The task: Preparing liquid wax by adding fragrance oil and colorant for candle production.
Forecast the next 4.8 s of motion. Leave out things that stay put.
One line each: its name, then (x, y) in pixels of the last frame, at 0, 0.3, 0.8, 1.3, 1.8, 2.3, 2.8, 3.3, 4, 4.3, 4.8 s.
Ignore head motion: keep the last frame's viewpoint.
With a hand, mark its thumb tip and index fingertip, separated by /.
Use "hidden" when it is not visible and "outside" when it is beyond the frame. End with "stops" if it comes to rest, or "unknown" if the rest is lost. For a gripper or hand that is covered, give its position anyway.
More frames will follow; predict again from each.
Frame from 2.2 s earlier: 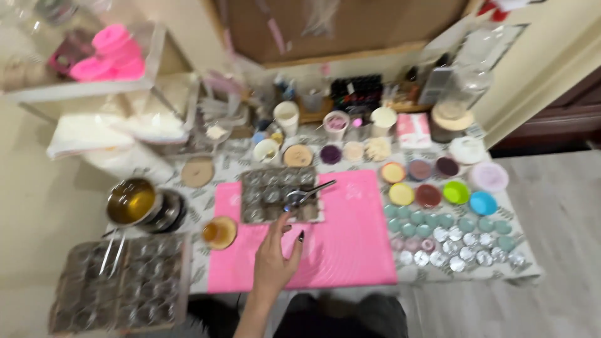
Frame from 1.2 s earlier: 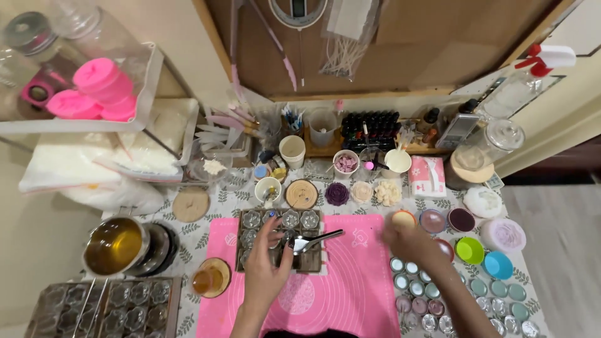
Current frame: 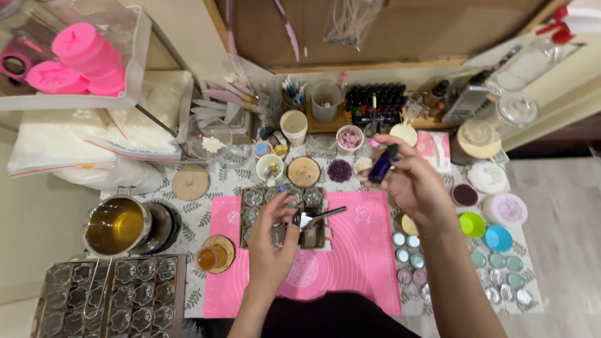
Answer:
dark blue dye bottle: (380, 168) (291, 242) (211, 285) (218, 296) (206, 279) (213, 244) (209, 241) (207, 242) (205, 245) (210, 240) (194, 253)
black cap of blue dye bottle: (392, 151) (272, 228) (201, 291) (208, 302) (189, 287) (132, 284) (132, 282) (130, 280) (134, 279) (146, 274) (181, 262)
left hand: (294, 222)/(284, 192) (256, 235)/(263, 211) (180, 306)/(180, 286) (203, 296)/(210, 314) (180, 291)/(188, 296) (125, 279)/(143, 294) (122, 277)/(141, 289) (121, 276)/(138, 288) (125, 275)/(141, 288) (137, 274)/(152, 281) (174, 269)/(184, 269)
right hand: (394, 162)/(377, 137) (300, 226)/(283, 216) (242, 269)/(235, 281) (227, 285)/(218, 290) (214, 279)/(207, 279) (211, 246)/(209, 249) (205, 243)/(207, 243) (202, 244)/(204, 245) (201, 247)/(203, 247) (211, 237)/(212, 244) (199, 252)/(199, 260)

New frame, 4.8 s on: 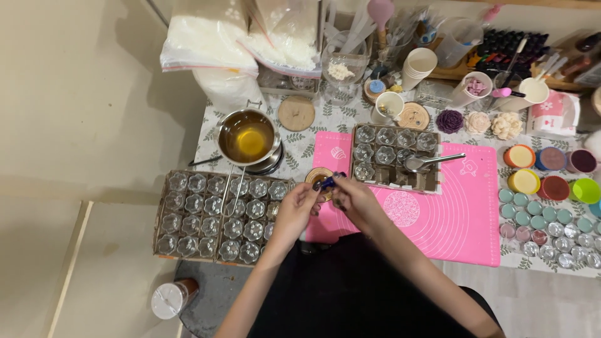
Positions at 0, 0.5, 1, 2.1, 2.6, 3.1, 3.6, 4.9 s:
dark blue dye bottle: (332, 179) (402, 181) (497, 155) hidden hidden hidden hidden hidden
black cap of blue dye bottle: (318, 186) (393, 179) hidden hidden hidden hidden hidden hidden
bright green dye bottle: hidden hidden hidden hidden hidden hidden (595, 87) (522, 63)
left hand: (314, 191)/(318, 193) (393, 179)/(387, 162) (497, 149)/(476, 156) (494, 43)/(499, 33) (487, 46)/(487, 48) (517, 37)/(514, 34) (594, 54)/outside (446, 134)/(443, 107)
right hand: (339, 178)/(338, 186) (407, 176)/(399, 187) (498, 158)/(487, 161) (501, 55)/(508, 46) (503, 57)/(513, 41) (505, 52)/(511, 44) outside/(588, 56) (519, 70)/(530, 56)

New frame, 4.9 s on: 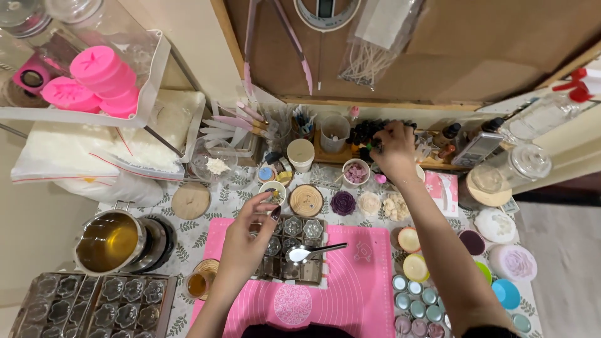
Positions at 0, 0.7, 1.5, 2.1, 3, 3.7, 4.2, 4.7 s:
dark teal dye bottle: hidden hidden (350, 173) (254, 260) (133, 313) (129, 316) (138, 314) (151, 314)
black cap of teal dye bottle: hidden hidden (369, 164) (275, 252) (153, 305) (150, 307) (159, 308) (171, 304)
left hand: (273, 222)/(269, 194) (297, 198)/(292, 174) (274, 175)/(318, 169) (202, 215)/(250, 221) (101, 255)/(153, 254) (101, 255)/(151, 251) (104, 256)/(151, 251) (116, 255)/(164, 263)
right hand: (374, 151)/(378, 139) (367, 135)/(376, 128) (378, 165)/(368, 162) (292, 255)/(286, 246) (171, 306)/(175, 298) (164, 305)/(168, 298) (160, 316)/(163, 302) (186, 305)/(183, 298)

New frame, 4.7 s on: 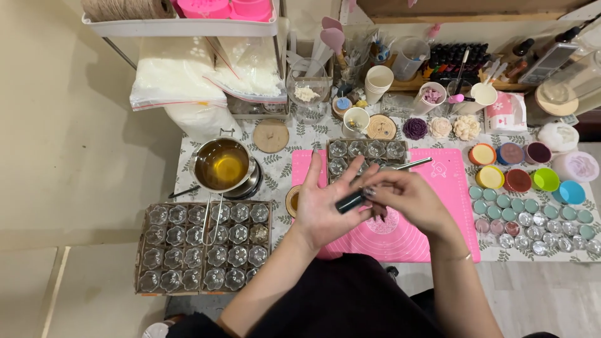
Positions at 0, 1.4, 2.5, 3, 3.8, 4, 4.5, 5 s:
dark teal dye bottle: (349, 202) (324, 178) (318, 178) (320, 187) (322, 186) (320, 189) (319, 188) (314, 186)
black cap of teal dye bottle: (368, 192) (307, 184) (303, 191) (313, 193) (309, 194) (308, 196) (293, 194) (262, 194)
left hand: (314, 155)/(364, 157) (307, 192)/(304, 182) (297, 186)/(300, 205) (308, 196)/(311, 207) (314, 198)/(305, 192) (301, 194)/(303, 200) (292, 193)/(291, 199) (255, 191)/(265, 204)
right hand: (389, 190)/(376, 188) (330, 180)/(322, 180) (341, 171)/(325, 170) (328, 181)/(321, 183) (333, 183)/(319, 182) (329, 187)/(315, 186) (325, 190)/(314, 187) (314, 191)/(310, 187)

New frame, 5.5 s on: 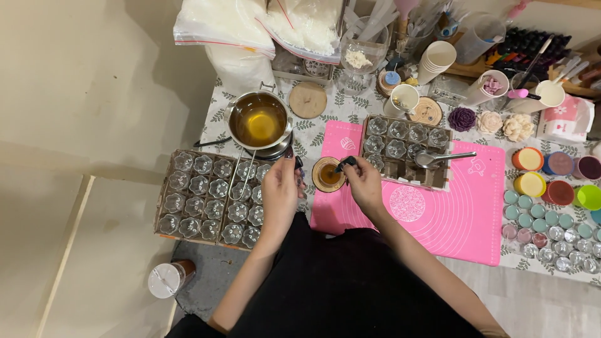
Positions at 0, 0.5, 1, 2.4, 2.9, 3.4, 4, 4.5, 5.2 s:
dark teal dye bottle: (347, 163) (346, 166) (353, 167) (353, 170) (352, 177) (349, 177) (355, 186) (386, 193) (517, 119)
black cap of teal dye bottle: (299, 163) (300, 165) (307, 169) (309, 170) (312, 173) (328, 176) (343, 182) (371, 188) hidden
left hand: (291, 158)/(299, 174) (293, 160)/(301, 175) (303, 168)/(306, 176) (307, 176)/(306, 169) (309, 179)/(310, 174) (323, 181)/(325, 173) (337, 188)/(343, 174) (368, 194)/(361, 182) (461, 157)/(439, 127)
right hand: (345, 167)/(342, 164) (344, 169)/(342, 167) (360, 167)/(357, 169) (359, 172)/(356, 168) (354, 180)/(353, 175) (362, 177)/(354, 179) (361, 190)/(353, 184) (384, 197)/(378, 186) (509, 128)/(515, 116)

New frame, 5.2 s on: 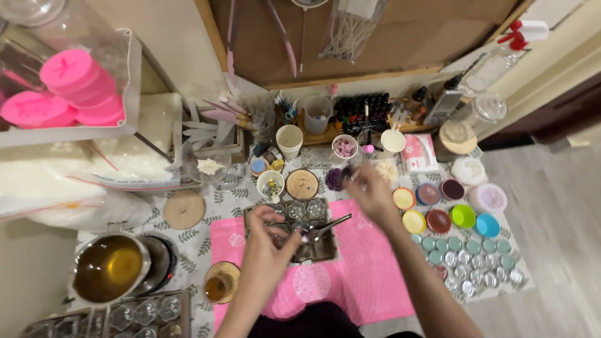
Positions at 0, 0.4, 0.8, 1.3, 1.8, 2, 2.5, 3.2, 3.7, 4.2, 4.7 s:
small gold stirring spoon with white handle: (273, 192) (273, 192) (273, 192) (282, 176) (307, 167) (276, 223) (236, 274) (230, 272) (228, 267) stops
left hand: (301, 235)/(274, 211) (272, 215)/(240, 199) (253, 215)/(225, 201) (243, 225)/(216, 210) (201, 295)/(182, 282) (210, 298)/(178, 276) (203, 313)/(174, 284) (196, 319)/(172, 288) (194, 320)/(170, 289) (194, 321)/(173, 289) (187, 316)/(171, 289)
right hand: (345, 182)/(346, 170) (343, 110)/(345, 99) (346, 116)/(347, 106) (287, 185)/(285, 172) (311, 172)/(313, 166) (291, 223)/(288, 211) (228, 289)/(222, 275) (216, 284)/(212, 276) (216, 279)/(210, 271) (220, 276)/(216, 268) (215, 277)/(211, 270)

